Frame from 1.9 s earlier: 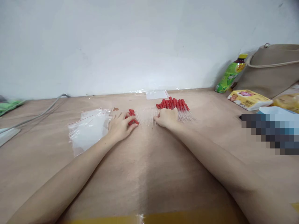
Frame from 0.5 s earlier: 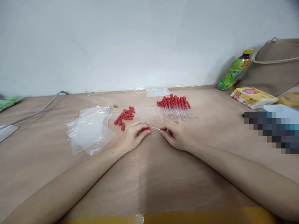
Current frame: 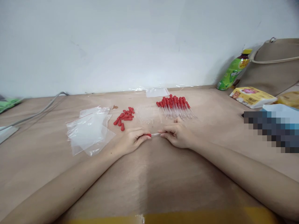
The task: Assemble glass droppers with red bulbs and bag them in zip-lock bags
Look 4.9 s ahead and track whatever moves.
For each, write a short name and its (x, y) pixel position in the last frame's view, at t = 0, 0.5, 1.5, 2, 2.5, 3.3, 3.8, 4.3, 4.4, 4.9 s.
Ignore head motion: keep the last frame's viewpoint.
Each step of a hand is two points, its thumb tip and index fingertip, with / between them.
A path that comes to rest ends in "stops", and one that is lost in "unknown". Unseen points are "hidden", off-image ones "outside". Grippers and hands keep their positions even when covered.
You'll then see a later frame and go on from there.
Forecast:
red rubber bulb: (148, 135) (146, 136) (183, 100) (184, 103) hidden hidden hidden hidden hidden hidden
clear glass dropper tube: (157, 134) (155, 136) (187, 109) (188, 112) hidden hidden hidden hidden hidden hidden
red rubber bulb: (122, 127) (122, 127) (122, 127) (122, 127) (130, 128) (145, 129) (146, 129) (148, 134) (148, 134) (148, 137)
clear glass dropper tube: hidden hidden hidden hidden (155, 118) (157, 126) (156, 129) (156, 132) (157, 133) (156, 136)
left hand: (149, 137)/(152, 137) (151, 138)/(151, 138) (149, 134)/(149, 125) (149, 135)/(150, 127) (136, 122)/(129, 120) (146, 129)/(149, 128) (149, 131)/(151, 129) (150, 136)/(152, 135) (150, 136)/(152, 135) (151, 138)/(152, 137)
right hand: (161, 134)/(160, 135) (159, 134)/(161, 138) (182, 104)/(183, 108) (179, 106)/(181, 107) (159, 114)/(161, 115) (164, 130)/(160, 128) (163, 132)/(158, 131) (163, 133)/(159, 133) (163, 133)/(159, 134) (159, 135)/(159, 138)

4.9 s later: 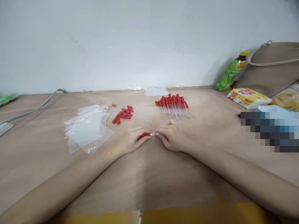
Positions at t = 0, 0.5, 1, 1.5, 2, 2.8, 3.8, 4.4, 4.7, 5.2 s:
red rubber bulb: (146, 135) (155, 116) (156, 104) stops
clear glass dropper tube: (154, 134) (164, 122) hidden hidden hidden hidden hidden hidden hidden hidden
red rubber bulb: hidden hidden hidden hidden (124, 117) (136, 117) (144, 128) (145, 131) (145, 130) (143, 132)
clear glass dropper tube: hidden hidden hidden hidden (151, 117) (159, 116) (154, 128) (155, 129) stops
left hand: (149, 136)/(151, 136) (140, 123)/(140, 115) (130, 119)/(127, 111) (129, 118)/(127, 114) (132, 117)/(132, 114) (139, 119)/(134, 119) (148, 129)/(149, 128) (148, 131)/(149, 132) (148, 131)/(149, 131) (148, 134)/(149, 132)
right hand: (158, 133)/(157, 137) (165, 121)/(164, 125) (160, 107)/(162, 112) (152, 111)/(156, 114) (153, 114)/(155, 116) (165, 121)/(160, 118) (161, 129)/(158, 130) (160, 129)/(158, 130) (159, 129)/(158, 130) (156, 130)/(159, 136)

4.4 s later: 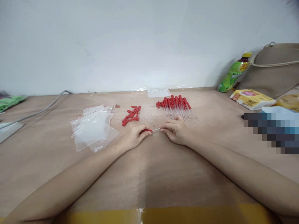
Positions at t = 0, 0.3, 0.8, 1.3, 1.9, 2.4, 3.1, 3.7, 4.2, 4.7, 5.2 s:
red rubber bulb: (149, 131) (148, 130) (147, 132) (147, 131) (158, 106) stops
clear glass dropper tube: (157, 129) (157, 129) (157, 132) (156, 130) (160, 113) hidden hidden hidden hidden hidden hidden
red rubber bulb: (140, 108) (140, 108) (140, 108) (140, 108) (140, 108) (140, 108) (140, 107) (135, 108) (149, 126) (149, 124) (149, 127)
clear glass dropper tube: hidden hidden hidden hidden hidden hidden (159, 115) (159, 120) (160, 120) (157, 124) (157, 128)
left hand: (151, 131)/(152, 132) (151, 131)/(152, 131) (152, 134)/(152, 132) (151, 132)/(151, 130) (143, 127)/(144, 125) (134, 115)/(133, 115) (143, 105)/(138, 107) (142, 105)/(142, 106) (152, 128)/(149, 127) (150, 126)/(152, 126) (151, 128)/(152, 130)
right hand: (163, 129)/(160, 130) (162, 129)/(160, 130) (159, 130)/(162, 136) (159, 130)/(161, 135) (162, 105)/(164, 108) (157, 109)/(160, 109) (160, 116)/(163, 116) (167, 123)/(163, 122) (165, 123)/(163, 123) (162, 127)/(160, 126) (162, 129)/(159, 130)

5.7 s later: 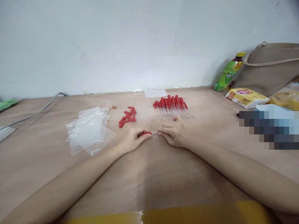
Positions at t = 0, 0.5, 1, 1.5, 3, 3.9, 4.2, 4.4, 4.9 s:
red rubber bulb: (147, 133) (147, 135) (146, 123) (153, 105) stops
red rubber bulb: (121, 125) (121, 125) hidden hidden (116, 118) (146, 129) (147, 131) (148, 132) (149, 135)
clear glass dropper tube: hidden hidden hidden hidden (150, 115) (155, 128) (155, 131) (156, 133) (157, 134)
left hand: (150, 135)/(152, 135) (151, 137)/(152, 136) (143, 124)/(142, 117) (125, 114)/(125, 114) (123, 126)/(119, 115) (150, 131)/(149, 130) (150, 132)/(150, 133) (150, 134)/(152, 136) (151, 137)/(153, 138)
right hand: (160, 132)/(159, 134) (156, 134)/(160, 138) (158, 127)/(159, 132) (154, 108)/(157, 113) (151, 108)/(153, 112) (162, 131)/(159, 130) (161, 132)/(158, 133) stops

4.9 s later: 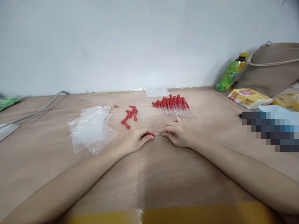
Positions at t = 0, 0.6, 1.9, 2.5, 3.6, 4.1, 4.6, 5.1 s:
red rubber bulb: (150, 134) (149, 135) (154, 105) stops
red rubber bulb: (127, 126) (127, 126) (127, 126) hidden (148, 125) (147, 125) (150, 132) (149, 132)
clear glass dropper tube: hidden hidden hidden (148, 116) (157, 124) (155, 127) (157, 131) (157, 133)
left hand: (153, 136)/(154, 137) (153, 137)/(154, 136) (149, 131)/(148, 129) (135, 119)/(127, 121) (149, 127)/(149, 125) (149, 127)/(151, 127) (151, 133)/(153, 135) (152, 135)/(154, 135)
right hand: (163, 133)/(160, 134) (160, 133)/(161, 137) (156, 104)/(159, 108) (149, 112)/(152, 114) (163, 128)/(159, 126) (160, 131)/(157, 131) (161, 131)/(157, 131) (162, 132)/(158, 133)

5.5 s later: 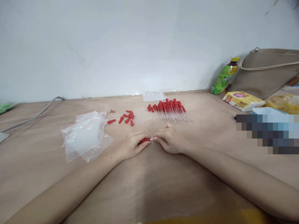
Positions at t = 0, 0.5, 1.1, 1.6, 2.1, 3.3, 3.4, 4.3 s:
red rubber bulb: (145, 141) (158, 111) (153, 108) hidden hidden hidden hidden hidden
clear glass dropper tube: (154, 139) (168, 125) hidden hidden hidden hidden hidden hidden
red rubber bulb: (111, 121) (111, 121) (111, 121) (112, 121) (132, 120) (143, 136) (144, 138) (144, 140)
clear glass dropper tube: hidden hidden hidden (141, 120) (151, 111) (153, 137) stops
left hand: (150, 141)/(151, 141) (148, 137)/(148, 136) (147, 135)/(147, 136) (117, 117)/(116, 114) (137, 123)/(135, 118) (145, 138)/(149, 137) (146, 139)/(150, 140) (149, 142)/(150, 142)
right hand: (155, 138)/(157, 143) (163, 119)/(166, 125) (153, 109)/(156, 112) (143, 118)/(145, 118) (153, 115)/(153, 115) (158, 140)/(154, 139) (159, 141)/(155, 140) (156, 138)/(159, 146)

